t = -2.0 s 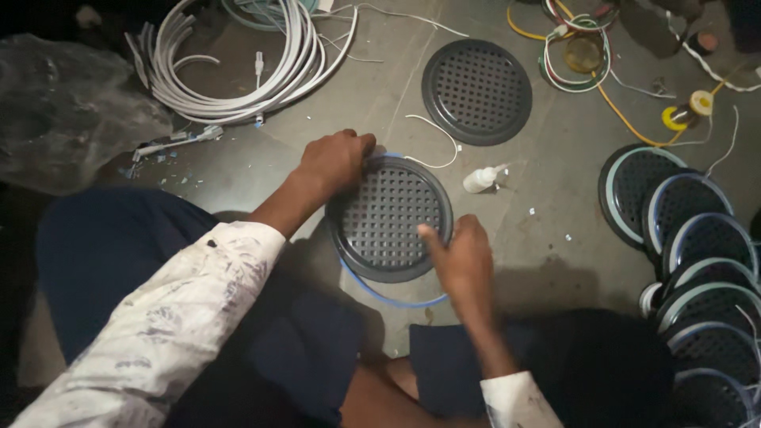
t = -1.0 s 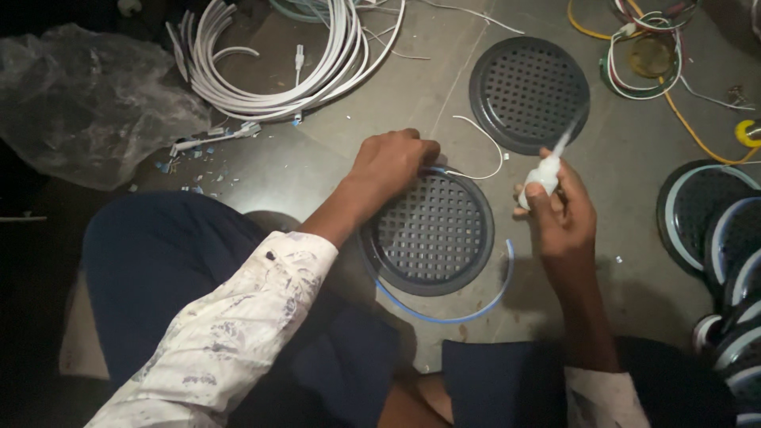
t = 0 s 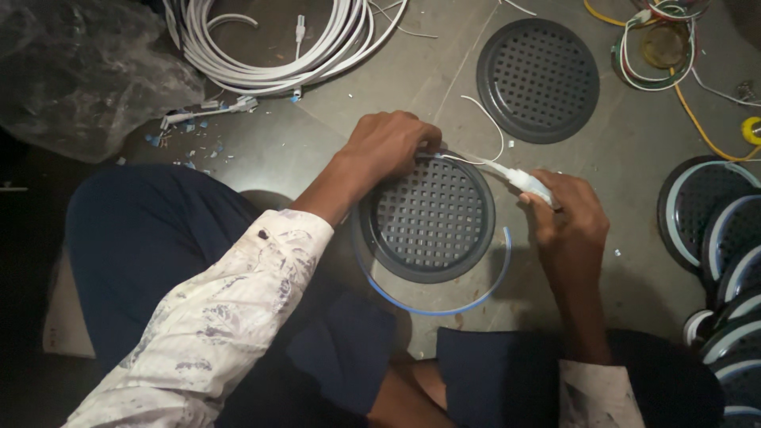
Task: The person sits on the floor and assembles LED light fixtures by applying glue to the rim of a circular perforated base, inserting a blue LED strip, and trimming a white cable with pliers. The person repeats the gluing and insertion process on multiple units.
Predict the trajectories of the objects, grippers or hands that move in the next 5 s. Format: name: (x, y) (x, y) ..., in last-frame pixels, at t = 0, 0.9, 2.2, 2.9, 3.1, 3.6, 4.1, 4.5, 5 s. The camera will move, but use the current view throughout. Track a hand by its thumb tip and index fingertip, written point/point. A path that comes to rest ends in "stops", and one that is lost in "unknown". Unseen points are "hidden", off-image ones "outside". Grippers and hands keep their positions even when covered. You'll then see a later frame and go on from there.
blue LED strip with white wire: (395, 302) (395, 305) (387, 300) (393, 302) (398, 295) (407, 270) (390, 256) (384, 245) (385, 242)
white glue bottle: (531, 187) (511, 182) (594, 171) (587, 168) stops
left hand: (407, 161)/(434, 145) (407, 165)/(430, 148) (400, 162)/(430, 148) (391, 167)/(427, 146) (389, 172)/(426, 147) stops
right hand: (525, 196)/(538, 173) (514, 195)/(520, 174) (586, 175)/(606, 171) (503, 260)/(519, 257) (521, 228)/(524, 224) (510, 194)/(516, 184) (400, 267)/(393, 254) (397, 265)/(385, 251) (397, 267)/(387, 253)

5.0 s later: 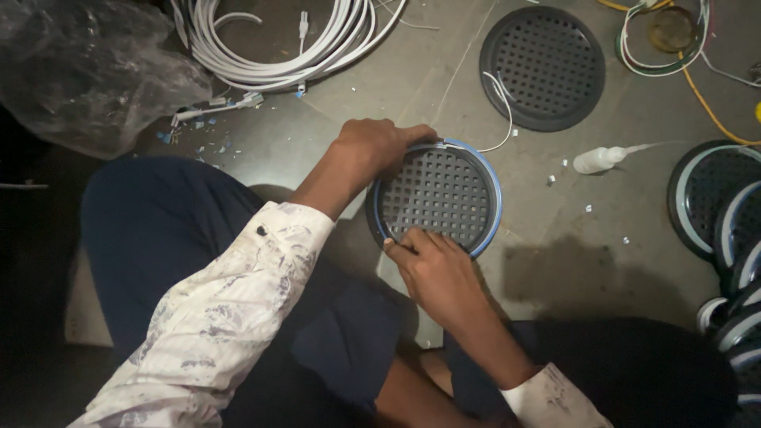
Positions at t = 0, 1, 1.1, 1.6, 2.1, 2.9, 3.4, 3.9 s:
blue LED strip with white wire: (386, 235) (407, 255) (407, 255) (407, 255) stops
left hand: (391, 167)/(429, 138) (397, 159)/(431, 138) (395, 159)/(431, 138) (391, 170)/(432, 137) (395, 164)/(431, 138) (394, 166)/(399, 139) (413, 147)/(431, 126) (411, 156)/(438, 140)
right hand: (398, 261)/(388, 247) (496, 190)/(498, 172) (496, 188)/(497, 167) (493, 196)/(496, 170) (494, 185)/(496, 170) (497, 192)/(507, 193) (589, 200)/(628, 191) (596, 166)/(607, 157)

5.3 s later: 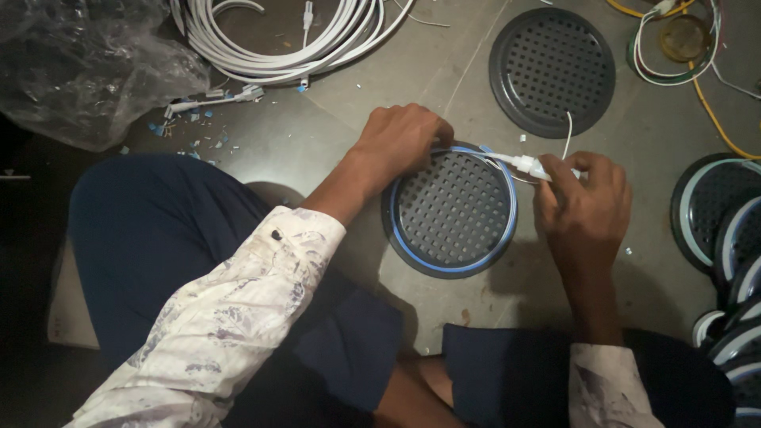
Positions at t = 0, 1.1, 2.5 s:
white glue bottle: (537, 168) (573, 175) (499, 169)
right hand: (543, 185)/(548, 167) (568, 190)/(580, 171) (506, 183)/(506, 160)

